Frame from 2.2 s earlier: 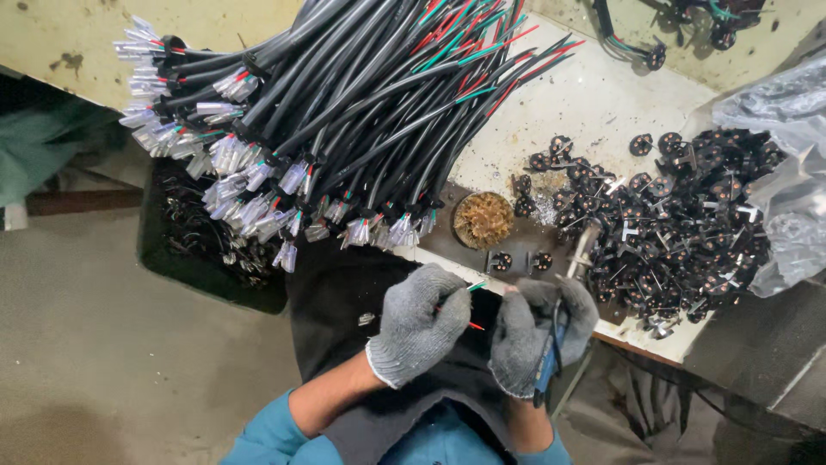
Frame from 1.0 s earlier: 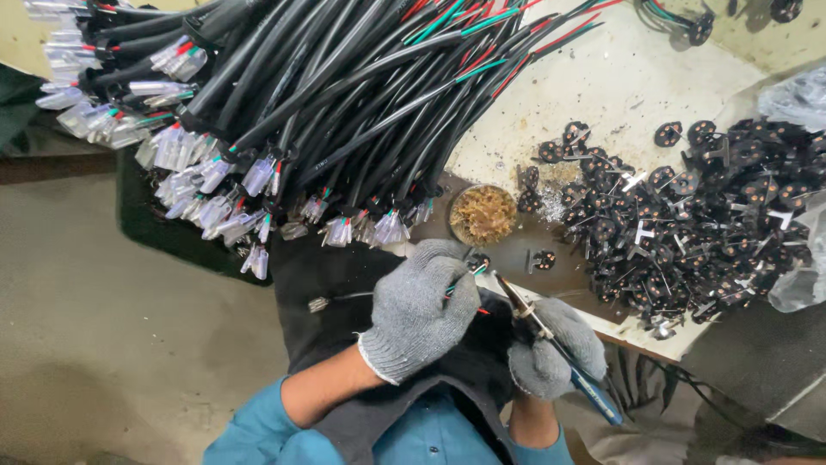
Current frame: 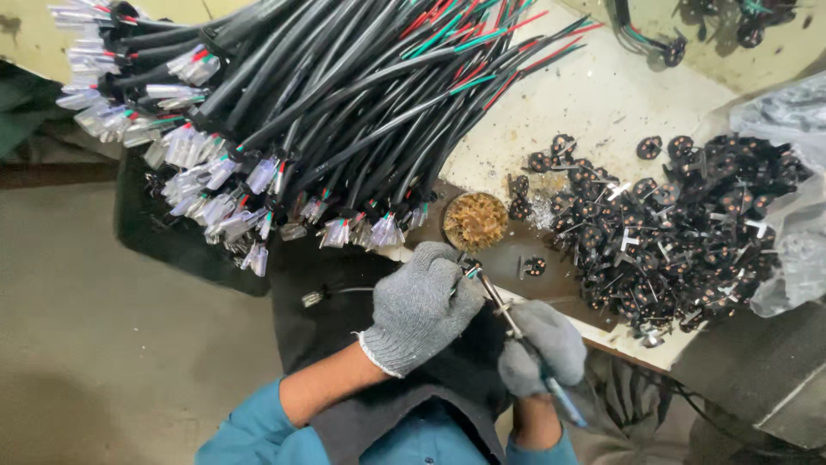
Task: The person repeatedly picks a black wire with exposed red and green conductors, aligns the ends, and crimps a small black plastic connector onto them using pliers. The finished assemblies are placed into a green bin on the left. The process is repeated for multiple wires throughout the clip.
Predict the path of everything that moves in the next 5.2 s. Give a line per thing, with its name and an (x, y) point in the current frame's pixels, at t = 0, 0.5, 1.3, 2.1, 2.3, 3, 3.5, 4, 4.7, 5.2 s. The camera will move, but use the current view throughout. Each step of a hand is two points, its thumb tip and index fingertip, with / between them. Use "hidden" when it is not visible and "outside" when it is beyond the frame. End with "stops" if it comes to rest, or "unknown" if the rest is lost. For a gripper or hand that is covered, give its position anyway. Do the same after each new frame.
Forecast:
blue-handled soldering iron: (525, 344) (546, 341) (527, 344) (551, 322) (562, 337) (546, 307) (555, 271) (551, 283) (554, 325) (546, 327)
black cable with clear terminals: (392, 287) (393, 287) (391, 287) (390, 285) (388, 284) (388, 284) (373, 283) (378, 280) (408, 306) (410, 329)
small round black connector: (470, 267) (470, 267) (470, 267) (470, 267) (470, 267) (472, 264) (449, 253) (451, 262) (471, 272) (479, 305)
small round black connector: (534, 266) (534, 266) (534, 266) (534, 266) (534, 266) (532, 264) (530, 235) hidden hidden (543, 253)
left hand: (475, 282)/(455, 278) (472, 282)/(455, 278) (482, 282)/(457, 279) (475, 280)/(459, 274) (473, 277)/(459, 272) (474, 273)/(460, 270) (447, 266)/(433, 265) (447, 272)/(434, 273) (465, 319)/(468, 293) (471, 332)/(466, 322)
right hand: (516, 327)/(514, 312) (536, 342)/(533, 312) (509, 332)/(513, 313) (535, 316)/(521, 298) (549, 313)/(546, 304) (525, 274)/(545, 270) (524, 256)/(529, 239) (530, 259)/(542, 249) (518, 318)/(533, 310) (494, 330)/(559, 297)

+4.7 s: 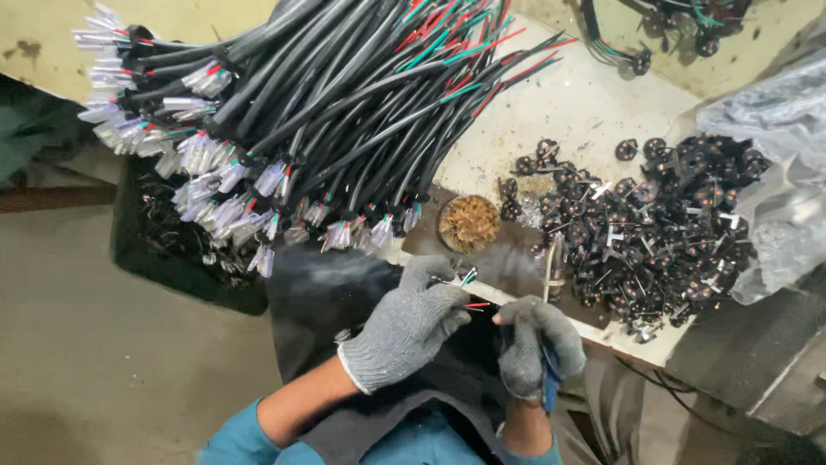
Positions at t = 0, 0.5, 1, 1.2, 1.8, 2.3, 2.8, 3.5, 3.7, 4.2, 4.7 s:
blue-handled soldering iron: (549, 323) (541, 327) (534, 323) (533, 313) (562, 302) (553, 302) (505, 315) (500, 299) (499, 301) (487, 306) (496, 309)
black cable with clear terminals: (407, 310) (409, 332) (406, 328) (407, 321) (381, 304) (380, 302) (396, 310) (394, 299) (392, 301) stops
small round black connector: (466, 274) (476, 304) (470, 304) (463, 291) (449, 274) (455, 282) (461, 289) (458, 270) stops
left hand: (462, 321)/(464, 295) (468, 332)/(464, 322) (465, 340)/(463, 320) (460, 330)/(457, 311) (447, 285)/(440, 276) (460, 273)/(445, 270) (450, 289)/(442, 283) (456, 289)/(448, 276) stops
right hand: (513, 319)/(527, 309) (491, 332)/(552, 297) (487, 326)/(544, 301) (486, 313)/(542, 291) (519, 286)/(574, 282) (507, 291)/(550, 290) (468, 313)/(494, 289) (467, 282)/(477, 281) (468, 281)/(479, 282) (460, 289)/(474, 285) (490, 297)/(494, 282)

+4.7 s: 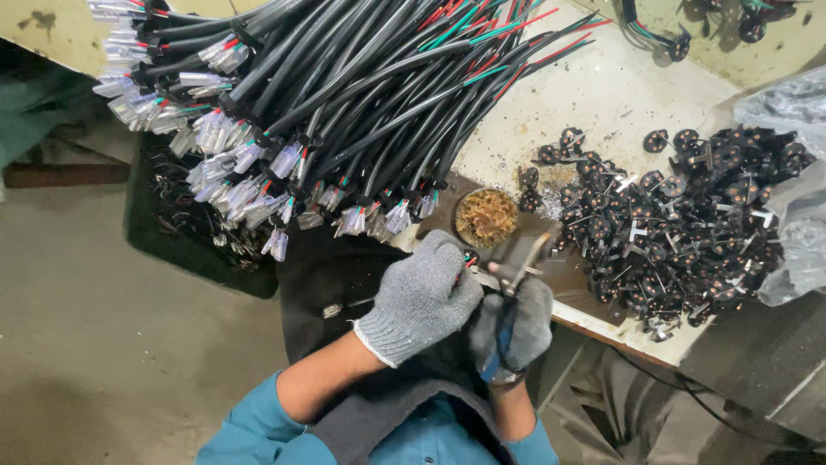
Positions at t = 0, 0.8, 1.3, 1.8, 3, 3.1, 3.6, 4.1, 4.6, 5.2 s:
blue-handled soldering iron: (510, 301) (529, 338) (518, 338) (525, 334) (538, 334) (538, 334) (526, 336) (556, 328) (535, 331) (540, 335)
right hand: (504, 288)/(509, 274) (512, 331)/(516, 306) (500, 330)/(509, 313) (508, 315)/(508, 300) (524, 322)/(519, 301) (521, 317)/(516, 300) (512, 319)/(511, 302) (539, 328)/(529, 296) (515, 317)/(514, 299) (517, 320)/(513, 302)

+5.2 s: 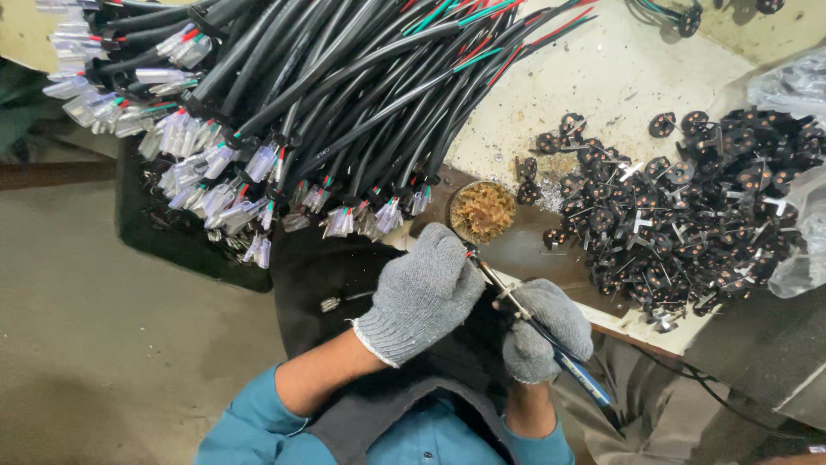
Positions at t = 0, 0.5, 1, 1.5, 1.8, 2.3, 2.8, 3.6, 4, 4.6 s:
blue-handled soldering iron: (541, 331) (542, 329) (546, 328) (578, 331) (577, 303) (544, 287) (579, 254) (561, 266) (547, 274) (520, 292)
small round black connector: (552, 239) (552, 239) (552, 239) (552, 239) (552, 239) (534, 250) (507, 258) stops
small round black connector: (528, 192) (528, 192) (528, 192) (528, 192) (528, 192) (528, 192) (552, 209) (550, 240) hidden hidden
left hand: (476, 270)/(460, 258) (477, 272)/(459, 261) (476, 270)/(459, 258) (473, 266)/(459, 258) (473, 263)/(459, 255) (475, 268)/(461, 257) (475, 265)/(461, 255) (469, 258)/(455, 254) (461, 265)/(446, 260) (461, 259)/(443, 256)
right hand: (517, 316)/(512, 296) (520, 322)/(514, 297) (527, 321)/(522, 295) (570, 341)/(581, 310) (582, 287)/(624, 264) (532, 254)/(551, 246) (558, 220)/(593, 206) (543, 251)/(556, 240) (539, 265)/(552, 248) (498, 269)/(541, 256)

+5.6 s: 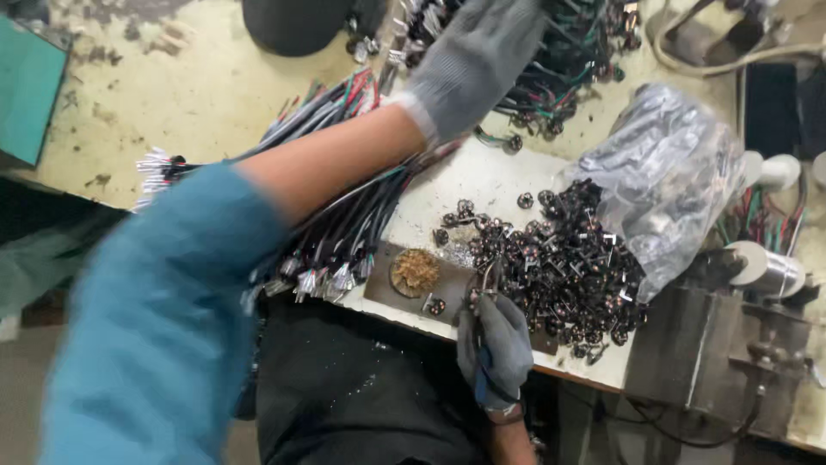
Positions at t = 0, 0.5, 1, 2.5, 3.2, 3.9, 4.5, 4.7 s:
blue-handled soldering iron: (483, 329) (529, 366) (536, 369) (491, 354) (463, 342) (496, 390) (476, 388) (475, 386)
black cable with clear terminals: (333, 199) (325, 194) (391, 377) (401, 370) (367, 339) (372, 352) stops
small round black connector: (436, 306) (436, 306) (436, 306) (436, 306) (425, 309) (418, 308) stops
left hand: (526, 56)/outside (347, 182)/(339, 184) (414, 380)/(419, 376) (426, 353)/(425, 346) (409, 312)/(395, 315) (425, 348)/(410, 339) (429, 353)/(411, 338) (431, 351)/(414, 338)
right hand: (467, 306)/(479, 289) (484, 334)/(498, 324) (462, 356)/(475, 338) (448, 358)/(481, 327) (442, 334)/(452, 318) (476, 376)/(484, 368) (456, 381)/(463, 375) (463, 369)/(464, 360)

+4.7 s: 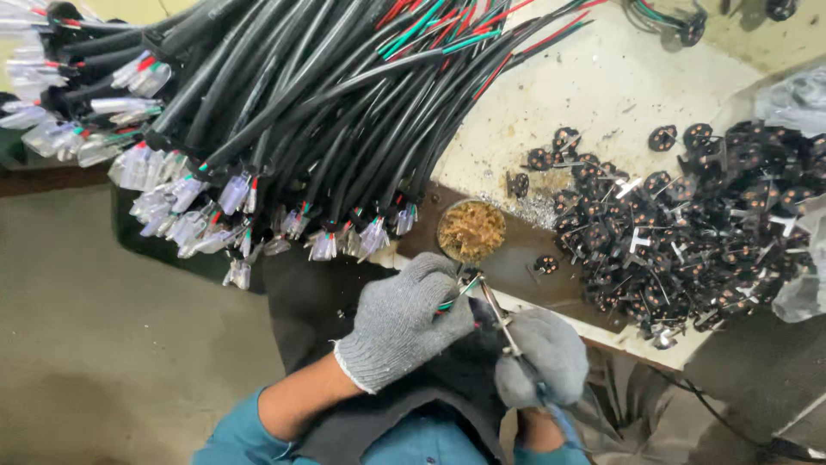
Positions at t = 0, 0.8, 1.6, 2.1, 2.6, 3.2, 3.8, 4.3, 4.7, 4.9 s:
blue-handled soldering iron: (523, 362) (537, 365) (542, 350) (581, 331) (586, 325) (549, 349) (586, 332) (573, 331) (491, 322) (488, 323)
left hand: (475, 316)/(454, 297) (473, 317)/(455, 299) (473, 312)/(452, 296) (472, 298)/(455, 288) (472, 293)/(453, 289) (473, 304)/(452, 294) (469, 294)/(455, 291) stops
right hand: (511, 340)/(512, 326) (516, 348)/(520, 332) (514, 335)/(513, 321) (585, 335)/(583, 301) (565, 310)/(557, 295) (532, 331)/(531, 311) (548, 321)/(573, 291) (509, 325)/(515, 295) (510, 314)/(498, 289) (462, 320)/(481, 297)

